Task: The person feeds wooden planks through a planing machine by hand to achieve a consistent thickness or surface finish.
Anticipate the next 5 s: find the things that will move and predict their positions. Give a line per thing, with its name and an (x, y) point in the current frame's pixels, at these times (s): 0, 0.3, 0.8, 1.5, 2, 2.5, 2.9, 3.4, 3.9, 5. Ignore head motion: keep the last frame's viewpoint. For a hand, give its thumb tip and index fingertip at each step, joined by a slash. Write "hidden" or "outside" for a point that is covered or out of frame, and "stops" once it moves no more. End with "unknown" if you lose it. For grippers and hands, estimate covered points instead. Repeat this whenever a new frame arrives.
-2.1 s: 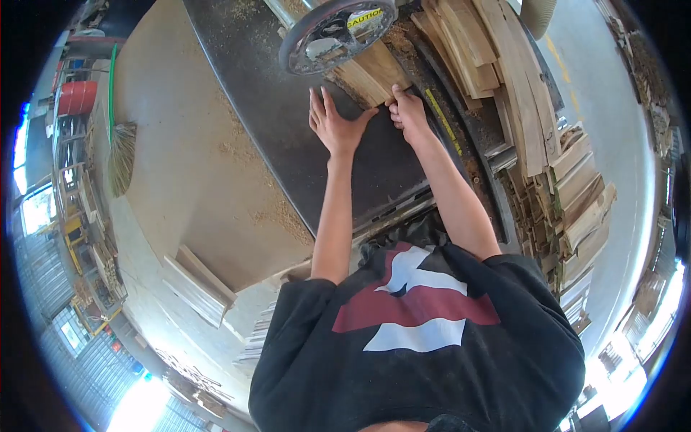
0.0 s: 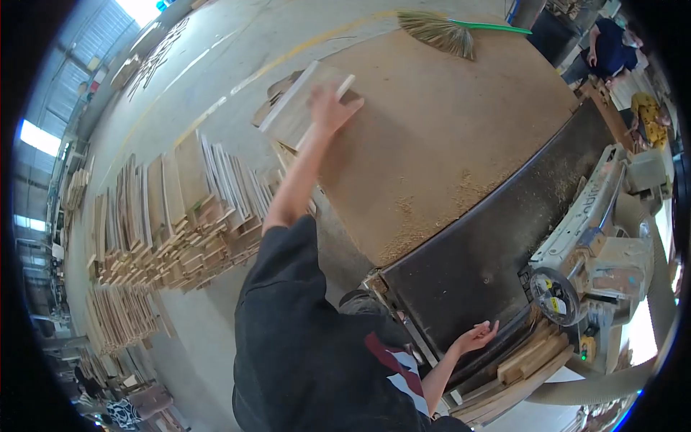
wide pale wooden plank: (304, 104) (314, 98) (316, 102) (452, 241) (504, 335) (522, 324) (547, 304) (552, 299) hidden hidden
narrow rough-edged plank: hidden hidden hidden (319, 105) (319, 105) (319, 105) (319, 105) (319, 105) (319, 105) (480, 270)
left hand: (361, 105)/(338, 80) (325, 135)/(296, 105) (323, 121)/(281, 105) (421, 275)/(409, 227) (448, 343)/(466, 317) (456, 332)/(484, 306) (494, 302)/(517, 272) (515, 285)/(509, 276) (414, 152)/(410, 139) (454, 306)/(469, 289)
right hand: (489, 323)/(499, 320) (490, 321)/(497, 319) (490, 327)/(496, 325) (489, 328)/(490, 324) (447, 354)/(427, 360) (472, 350)/(459, 349) (510, 320)/(499, 318) (530, 301)/(521, 299) (496, 311)/(505, 305) (478, 332)/(465, 327)

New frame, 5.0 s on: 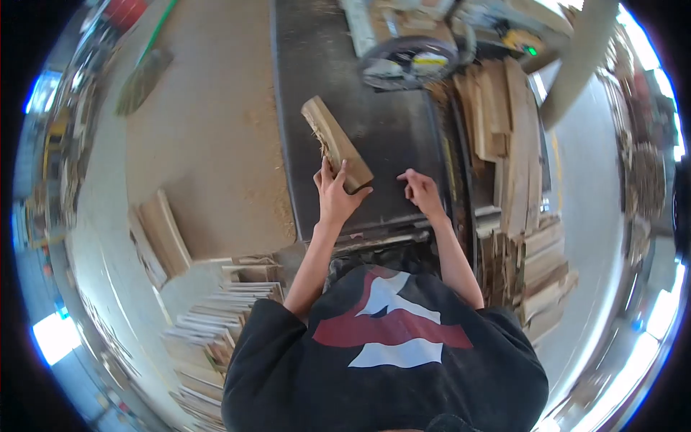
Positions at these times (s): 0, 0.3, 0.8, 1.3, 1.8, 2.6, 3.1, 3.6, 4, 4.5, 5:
narrow rough-edged plank: (336, 143) (405, 140) (423, 125) (416, 99) hidden hidden hidden hidden hidden hidden hidden
cracked plank with bark edge: hidden hidden outside outside outside outside outside (347, 107) (430, 146) (449, 124) (428, 107)
left hand: (362, 187)/(348, 164) (411, 190)/(405, 168) (421, 166)/(422, 146) (414, 115)/(412, 103) (402, 95)/(397, 103) outside (322, 21)/(312, 8) (373, 186)/(355, 148) (422, 212)/(422, 180) (433, 186)/(425, 157) (412, 173)/(414, 163)
right hand: (408, 171)/(399, 180) (422, 187)/(409, 206) (433, 164)/(422, 178) (420, 154)/(415, 167) (414, 170)/(413, 180) (404, 165)/(409, 160) (401, 173)/(407, 169) (394, 173)/(401, 190) (427, 208)/(420, 223) (438, 188)/(426, 201) (429, 142)/(414, 153)

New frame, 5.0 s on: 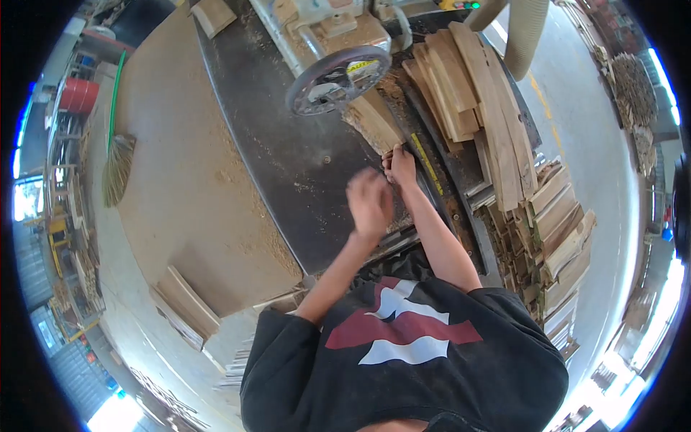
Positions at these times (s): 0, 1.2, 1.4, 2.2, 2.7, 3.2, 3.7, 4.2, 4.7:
tan plank with pale edge: (214, 15) (214, 15) (210, 12) (329, 165) (379, 161) (384, 155) stops
left hand: (385, 187)/(383, 177) (240, 28)/(205, 29) (234, 17)/(210, 21) (358, 228)/(343, 212) (389, 231)/(387, 214) (397, 228)/(395, 210) (395, 223)/(394, 203) (284, 203)/(270, 187) (381, 224)/(365, 195)
right hand: (397, 143)/(385, 159) (352, 144)/(357, 141) (354, 144)/(358, 134) (359, 190)/(370, 179) (414, 209)/(409, 228) (417, 205)/(412, 218) (417, 198)/(412, 210) stops

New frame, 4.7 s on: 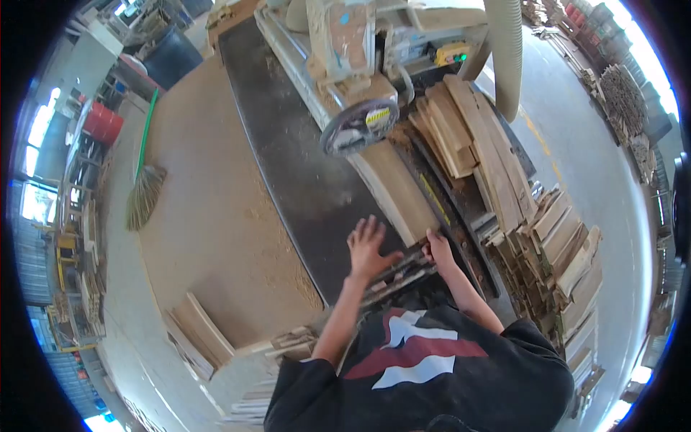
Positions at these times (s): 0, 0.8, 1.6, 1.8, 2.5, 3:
tan plank with pale edge: (395, 192) (399, 183) (401, 181) (400, 182) (412, 186) (411, 187)
left hand: (398, 252)/(383, 226) (407, 240)/(388, 217) (406, 240)/(388, 217) (408, 239)/(389, 218) (403, 237)/(390, 218) (402, 239)/(390, 222)
right hand: (430, 229)/(425, 243) (424, 220)/(417, 234) (424, 221)/(419, 234) (424, 219)/(418, 233) (419, 219)/(414, 234) (420, 218)/(411, 233)

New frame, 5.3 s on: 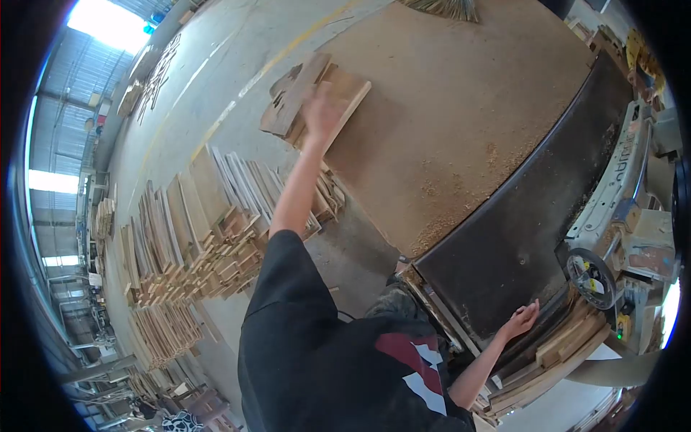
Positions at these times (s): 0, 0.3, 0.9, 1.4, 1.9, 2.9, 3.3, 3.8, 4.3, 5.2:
plank with jagged broken edge: (294, 95) (305, 85) (499, 231) (524, 316) (547, 311) (568, 275) hidden hidden hidden hidden
wide brown plank with dark streaks: (341, 99) (341, 99) (341, 99) (341, 99) (341, 99) (341, 99) (341, 99) (341, 117) (372, 145) (465, 207)
thick narrow plank with bark: hidden hidden hidden hidden hidden hidden (292, 94) (301, 111) (326, 166) (399, 194)
left hand: (347, 102)/(328, 85) (312, 115)/(281, 104) (456, 263)/(455, 225) (482, 326)/(499, 312) (519, 312)/(523, 295) (518, 257)/(517, 255) (323, 101)/(306, 91) (314, 140)/(283, 140) (361, 190)/(321, 178) (414, 242)/(403, 210)
right hand: (536, 305)/(538, 298) (530, 301)/(531, 299) (529, 308)/(531, 304) (472, 335)/(452, 351) (513, 324)/(499, 322) (564, 269)/(555, 270) (542, 278)/(548, 271) (532, 286)/(532, 281) (530, 290)/(530, 284) (527, 294)/(524, 288)

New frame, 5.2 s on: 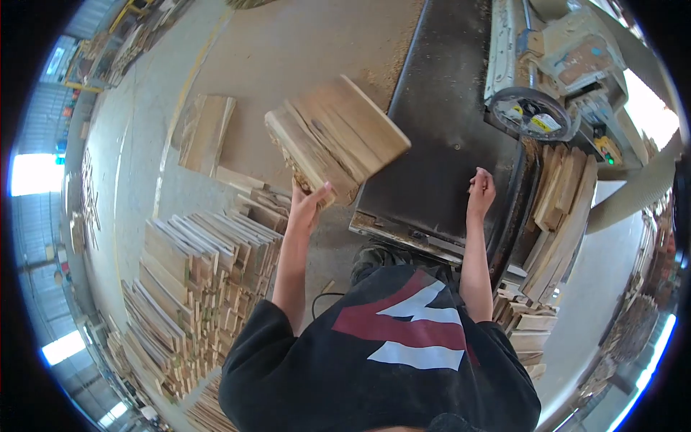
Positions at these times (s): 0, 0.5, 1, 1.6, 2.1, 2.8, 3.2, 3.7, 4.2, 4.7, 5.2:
wide brown plank with dark streaks: (354, 127) (466, 202) (468, 194) (465, 195) (479, 157) (478, 134) (486, 36) (486, 36) (486, 36) (486, 36) hidden
thick narrow plank with bark: (302, 157) (430, 172) (327, 130) (284, 124) stops
narrow pale wooden plank: hidden hidden hidden hidden hidden outside outside outside outside (367, 14) (452, 136)
left hand: (329, 184)/(309, 166) (417, 215)/(411, 191) (328, 150)/(328, 150) (441, 242)/(448, 201) (472, 198)/(473, 157) (488, 143)/(478, 120) (426, 150)/(418, 133) (375, 52)/(370, 40) outside (357, 60)/(345, 43) (431, 193)/(424, 167)
right hand: (480, 171)/(475, 169) (434, 215)/(447, 195) (452, 200)/(461, 187) (474, 232)/(464, 241) (494, 204)/(482, 207) (512, 143)/(505, 149) (496, 149)/(505, 138) (491, 170)/(505, 160) (484, 170)/(496, 165) (486, 172)/(492, 165) (489, 176)/(484, 176)

